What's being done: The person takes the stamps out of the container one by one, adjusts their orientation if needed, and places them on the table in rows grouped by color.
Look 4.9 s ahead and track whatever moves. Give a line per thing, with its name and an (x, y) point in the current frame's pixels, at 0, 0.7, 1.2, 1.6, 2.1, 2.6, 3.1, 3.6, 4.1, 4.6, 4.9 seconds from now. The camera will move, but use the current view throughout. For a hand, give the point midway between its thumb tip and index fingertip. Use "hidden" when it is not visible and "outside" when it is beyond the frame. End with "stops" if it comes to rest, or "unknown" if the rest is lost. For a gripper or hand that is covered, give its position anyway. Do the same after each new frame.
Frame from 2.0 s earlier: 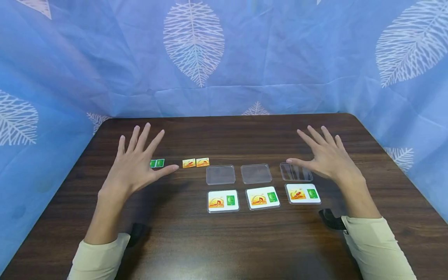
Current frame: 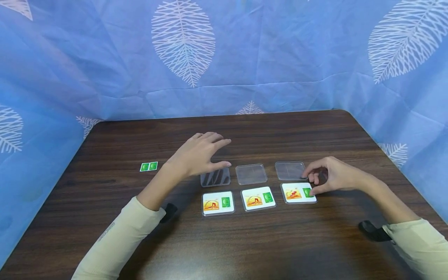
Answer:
left hand: (235, 152) (254, 160) (255, 162) (261, 165) (271, 171) (283, 182) (291, 191) (298, 190) stops

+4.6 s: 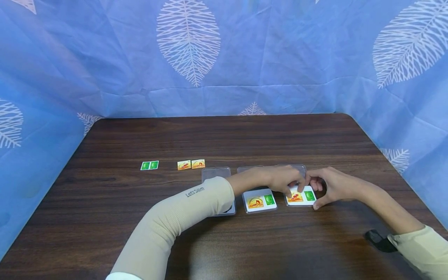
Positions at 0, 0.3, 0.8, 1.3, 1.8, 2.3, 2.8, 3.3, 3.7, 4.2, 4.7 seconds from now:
yellow-orange stamp: (295, 198) (295, 197) (295, 198) (292, 196) (287, 195) (280, 191) (270, 186) (261, 182) (257, 180) (249, 176) (236, 169)
left hand: (301, 195) (300, 195) (302, 195) (301, 191) (297, 191) (290, 188) (279, 182) (271, 178) (265, 177) (256, 170) (241, 166)

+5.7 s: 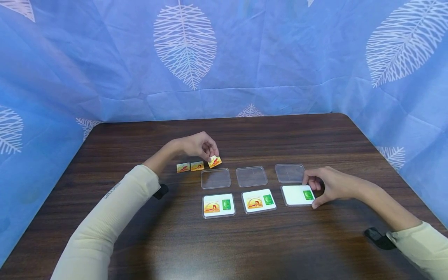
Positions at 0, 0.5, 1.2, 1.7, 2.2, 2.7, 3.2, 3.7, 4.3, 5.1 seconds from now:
left hand: (220, 159) (218, 159) (218, 162) (218, 164) (219, 164) (222, 161) (232, 162) (246, 172) (264, 177) (290, 187)

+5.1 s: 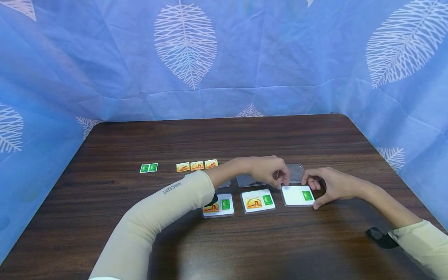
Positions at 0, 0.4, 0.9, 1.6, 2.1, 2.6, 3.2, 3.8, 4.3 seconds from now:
left hand: (289, 187) (298, 190) (304, 192) (306, 194) (308, 195) (311, 195) (314, 198) (313, 197) (311, 193)

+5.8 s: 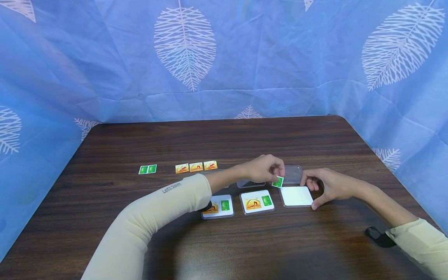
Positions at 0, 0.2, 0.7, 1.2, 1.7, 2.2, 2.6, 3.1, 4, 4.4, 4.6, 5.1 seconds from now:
green stamp: (278, 182) (275, 182) (268, 180) (254, 172) (242, 169) (228, 166) (215, 164) (195, 160) (162, 160) (147, 162) (143, 163) (134, 168)
left hand: (286, 179) (284, 179) (275, 178) (260, 172) (246, 169) (233, 166) (220, 163) (200, 160) (165, 158) (152, 161) (147, 161) (139, 166)

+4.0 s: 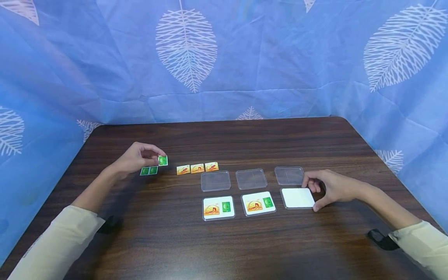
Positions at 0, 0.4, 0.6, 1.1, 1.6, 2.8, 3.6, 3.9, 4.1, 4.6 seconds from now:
green stamp: (163, 161) (149, 164) (144, 164) (136, 169) (135, 171) (135, 171) (136, 173) (136, 173) (136, 173) hidden
left hand: (167, 160) (154, 162) (149, 163) (141, 167) (141, 169) (144, 170) (149, 171) (149, 169) (153, 167) (172, 166)

